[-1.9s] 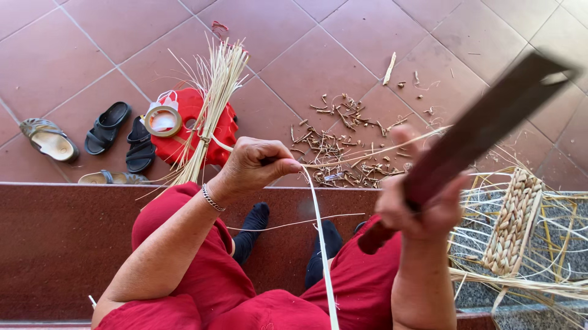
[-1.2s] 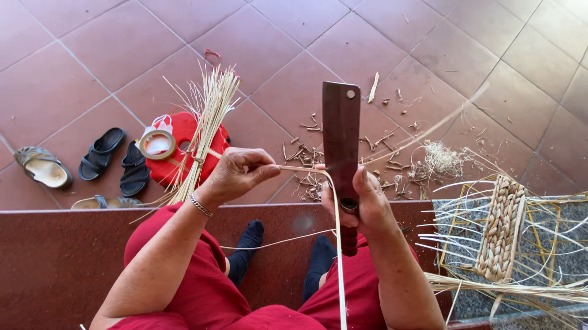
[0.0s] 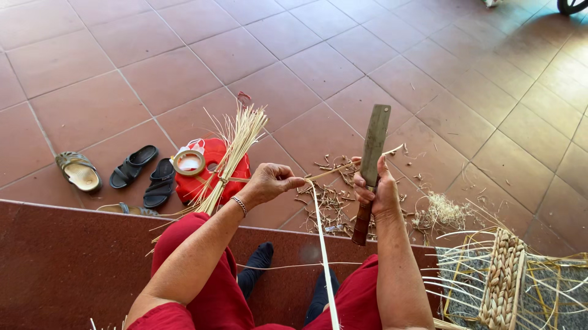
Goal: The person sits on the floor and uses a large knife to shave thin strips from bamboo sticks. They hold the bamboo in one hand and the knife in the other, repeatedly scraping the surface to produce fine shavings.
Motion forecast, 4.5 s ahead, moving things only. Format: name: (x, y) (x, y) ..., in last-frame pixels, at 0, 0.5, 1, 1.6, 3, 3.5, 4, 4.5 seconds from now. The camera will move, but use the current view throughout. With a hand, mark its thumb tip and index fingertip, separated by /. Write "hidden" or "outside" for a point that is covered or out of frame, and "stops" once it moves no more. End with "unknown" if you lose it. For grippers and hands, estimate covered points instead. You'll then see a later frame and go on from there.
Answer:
large cleaver with wooden handle: (371, 170) (329, 183) (321, 186) (330, 180) (316, 192) (343, 162) (328, 155) (330, 160)
thin bamboo strip: (311, 185) (317, 186) (315, 188) (310, 185) (319, 167) (336, 142) (323, 155) (313, 164)
left hand: (302, 181)/(295, 185) (306, 183)/(294, 187) (305, 186)/(286, 194) (299, 184)/(296, 188) (297, 176)/(297, 182) (309, 189)/(307, 183) (322, 176)/(327, 160) (309, 165)/(310, 162)
right hand: (387, 153)/(354, 160) (344, 169)/(312, 174) (333, 174)/(304, 182) (341, 164)/(314, 171) (325, 171)/(299, 181) (345, 154)/(340, 158) (323, 169)/(338, 150) (325, 169)/(338, 146)

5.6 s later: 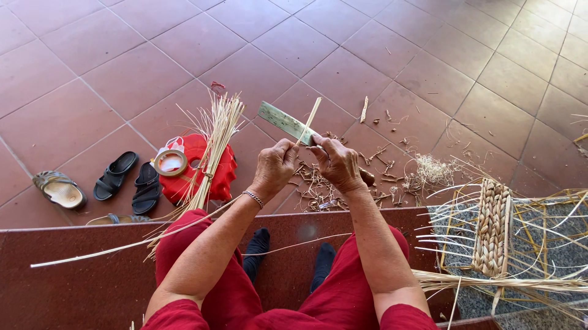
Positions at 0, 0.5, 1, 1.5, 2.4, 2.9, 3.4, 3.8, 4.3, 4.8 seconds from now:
large cleaver with wooden handle: (308, 137) (322, 124) (413, 123) (429, 126) (330, 142) (367, 132) (296, 158) (324, 146) (354, 135) (304, 152)
thin bamboo strip: (257, 188) (243, 196) (250, 201) (283, 211) (319, 134) (311, 141) (313, 140) (307, 150) (314, 142) (290, 154)
left hand: (297, 147)/(295, 151) (298, 158)/(296, 162) (302, 184)/(301, 185) (323, 207)/(322, 209) (308, 143)/(311, 142) (275, 164)/(279, 161) (285, 161)/(289, 159) (277, 167)/(277, 166) (247, 164)/(248, 163) (278, 163)/(281, 160)
right hand: (312, 146)/(317, 137) (326, 133)/(331, 128) (409, 127)/(405, 129) (469, 117)/(423, 116) (338, 141)/(335, 124) (368, 129)/(359, 113) (303, 161)/(300, 150) (329, 149)/(328, 139) (357, 137)/(358, 131) (312, 152)/(313, 145)

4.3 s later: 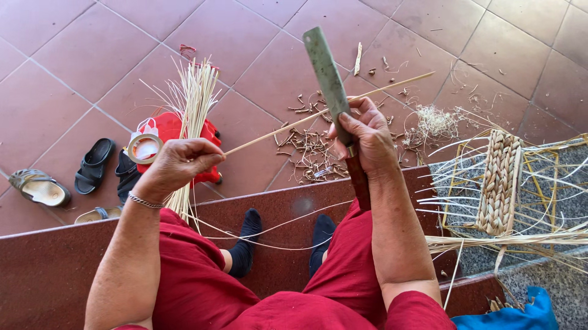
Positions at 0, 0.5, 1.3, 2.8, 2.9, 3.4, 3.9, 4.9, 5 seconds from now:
large cleaver with wooden handle: (339, 112) (282, 139) (346, 111) (324, 121) (323, 121) (293, 143) (279, 151) (299, 133) (277, 147)
thin bamboo strip: (294, 125) (268, 142) (250, 136) (256, 122) (250, 118) (188, 102) (286, 114) (277, 131) (295, 121)
left hand: (221, 159)/(224, 156) (256, 154)/(259, 149) (244, 148)/(243, 145) (254, 142)/(248, 136) (273, 153)/(266, 143) (214, 107)/(225, 106) (261, 143)/(268, 137) (249, 146)/(253, 141) (266, 148)/(269, 140)
right hand: (342, 114)/(343, 106) (292, 138)/(292, 129) (346, 110)/(342, 97) (330, 120)/(320, 96) (330, 120)/(320, 96) (300, 139)/(288, 118) (286, 152)/(278, 126) (303, 132)/(303, 119) (282, 145)/(281, 132)

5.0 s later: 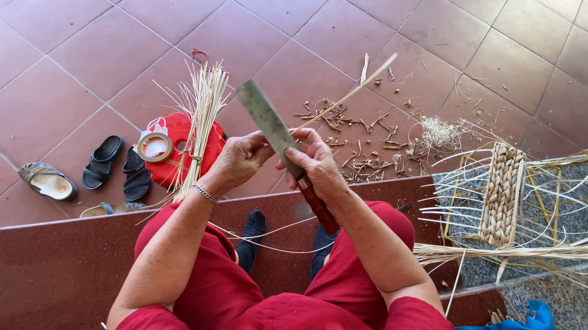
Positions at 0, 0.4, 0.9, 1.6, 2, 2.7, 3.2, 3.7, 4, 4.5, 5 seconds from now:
large cleaver with wooden handle: (285, 149) (306, 138) (344, 121) (328, 128) (379, 118) (313, 138) (414, 115) (355, 128) (352, 138) (342, 130) (292, 155)
thin bamboo strip: (303, 126) (281, 142) (277, 133) (255, 145) (239, 139) (253, 138) (237, 134) (185, 153) (179, 153) (179, 154) (270, 139)
left hand: (274, 150)/(277, 143) (262, 154)/(266, 153) (229, 151)/(232, 151) (246, 154)/(250, 150) (236, 144)/(237, 139) (249, 146)/(249, 142) (237, 140)/(238, 134) (240, 144)/(238, 136) (236, 142)/(234, 135) (232, 142)/(231, 136) (270, 141)/(268, 135)
right hand: (290, 148)/(289, 135) (311, 137)/(313, 128) (349, 121)/(349, 113) (334, 127)/(338, 119) (383, 109)/(380, 103) (316, 134)/(317, 107) (427, 110)/(436, 94) (362, 123)/(344, 99) (367, 113)/(334, 103) (357, 116)/(336, 125) (307, 139)/(280, 152)

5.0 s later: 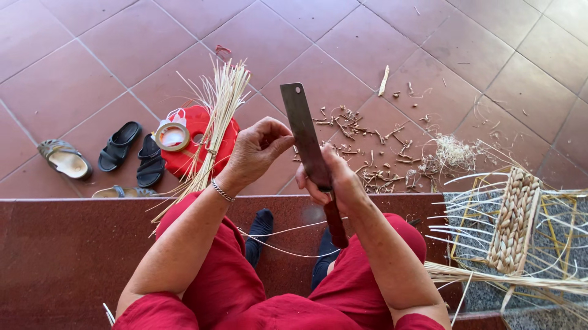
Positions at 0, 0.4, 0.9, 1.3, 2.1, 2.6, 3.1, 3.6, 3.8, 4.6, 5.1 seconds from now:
thin bamboo strip: (292, 139) (296, 144) (298, 145) (298, 147) stops
left hand: (291, 141)/(289, 135) (294, 147)/(292, 144) (296, 151)/(294, 148) (296, 151)/(296, 151) (297, 152)/(294, 152) (299, 150)/(295, 151) (301, 151)/(295, 150) (299, 154)/(291, 154) (300, 155)/(293, 155) stops
right hand: (330, 143)/(301, 153) (340, 145)/(307, 140) (341, 149)/(303, 145) (342, 150)/(301, 148) (336, 154)/(302, 148) (338, 154)/(301, 146) (337, 154)/(303, 146) (333, 153)/(302, 151) (334, 152)/(304, 153) (340, 150)/(306, 151) (338, 150)/(306, 155)

